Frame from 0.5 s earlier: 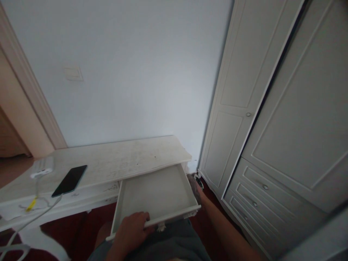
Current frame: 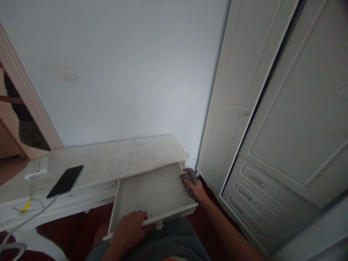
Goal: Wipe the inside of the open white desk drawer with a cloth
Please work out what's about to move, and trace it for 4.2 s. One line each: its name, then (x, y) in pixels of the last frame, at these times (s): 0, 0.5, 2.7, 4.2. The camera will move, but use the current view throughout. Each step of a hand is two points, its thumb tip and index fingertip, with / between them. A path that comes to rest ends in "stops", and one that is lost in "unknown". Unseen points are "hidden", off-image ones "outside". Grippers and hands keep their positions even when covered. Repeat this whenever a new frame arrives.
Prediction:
gray cloth with cream trim: (194, 190) (197, 198) (115, 231) (171, 185)
white desk drawer: (152, 198) (153, 197) (157, 192) (152, 190)
left hand: (150, 224)/(146, 221) (149, 225)/(147, 220) (123, 237)/(120, 229) (144, 211)/(140, 204)

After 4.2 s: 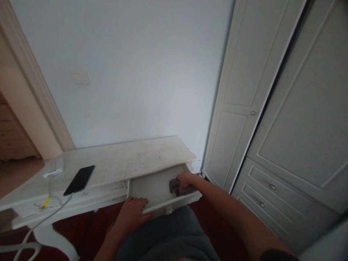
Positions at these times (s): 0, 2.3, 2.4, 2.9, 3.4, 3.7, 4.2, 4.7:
gray cloth with cream trim: (178, 187) (191, 192) (176, 196) (183, 196) (185, 199) (156, 202) (152, 208) (151, 209)
left hand: (153, 212)/(149, 205) (154, 209)/(148, 213) (154, 209)/(148, 215) (151, 206)/(154, 205) (151, 207)/(153, 207) (146, 204)/(153, 194) (150, 202)/(153, 196) (151, 206)/(152, 199)
right hand: (180, 192)/(177, 186) (184, 204)/(189, 192) (174, 210)/(177, 196) (188, 211)/(186, 199) (185, 215)/(182, 199) (158, 219)/(159, 204) (138, 226)/(141, 219) (131, 230)/(133, 223)

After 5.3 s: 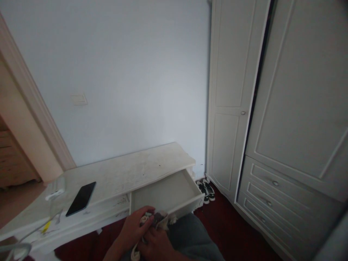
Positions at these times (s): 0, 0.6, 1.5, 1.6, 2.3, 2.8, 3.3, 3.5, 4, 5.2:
gray cloth with cream trim: (154, 223) (164, 216) (154, 221) (177, 206) (150, 221) (193, 198) (148, 219) (169, 208) (170, 208) (150, 220)
right hand: (135, 250)/(134, 236) (171, 236)/(165, 218) (161, 245)/(156, 222) (180, 225)/(177, 209) (156, 244)/(153, 220) (194, 206)/(192, 194) (153, 242)/(150, 221) (171, 220)/(171, 208) (172, 221)/(172, 207) (151, 243)/(150, 221)

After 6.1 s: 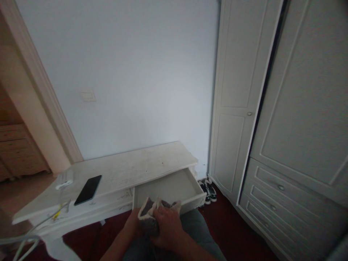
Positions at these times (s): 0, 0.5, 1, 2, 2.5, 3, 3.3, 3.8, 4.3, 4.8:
gray cloth with cream trim: (151, 215) (192, 196) (154, 215) (164, 207) (180, 198) (188, 193) (191, 191) (151, 210) (191, 190) (149, 208)
right hand: (151, 240)/(151, 218) (193, 202)/(193, 194) (154, 230)/(156, 215) (166, 217)/(167, 205) (178, 206)/(180, 196) unknown

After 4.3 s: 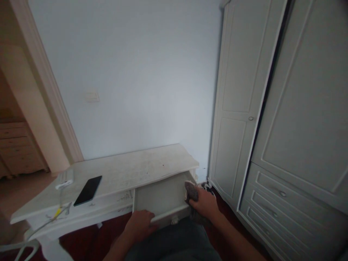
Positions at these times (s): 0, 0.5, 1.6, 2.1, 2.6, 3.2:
gray cloth with cream trim: (191, 194) (149, 211) (159, 205) (187, 193) (160, 206) (189, 193)
right hand: (190, 199)/(193, 191) (149, 224)/(151, 209) (160, 215)/(162, 204) (187, 199)/(189, 190) (159, 218)/(162, 204) (190, 198)/(191, 189)

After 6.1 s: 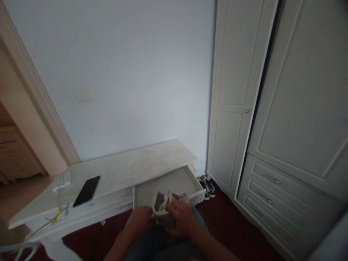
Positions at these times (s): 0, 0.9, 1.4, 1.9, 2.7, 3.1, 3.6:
gray cloth with cream trim: (164, 207) (198, 191) (194, 201) (190, 212) (178, 193) (180, 192) (158, 200)
left hand: (155, 219)/(155, 217) (159, 213)/(156, 216) unknown
right hand: (167, 230)/(167, 208) (195, 205)/(196, 192) unknown

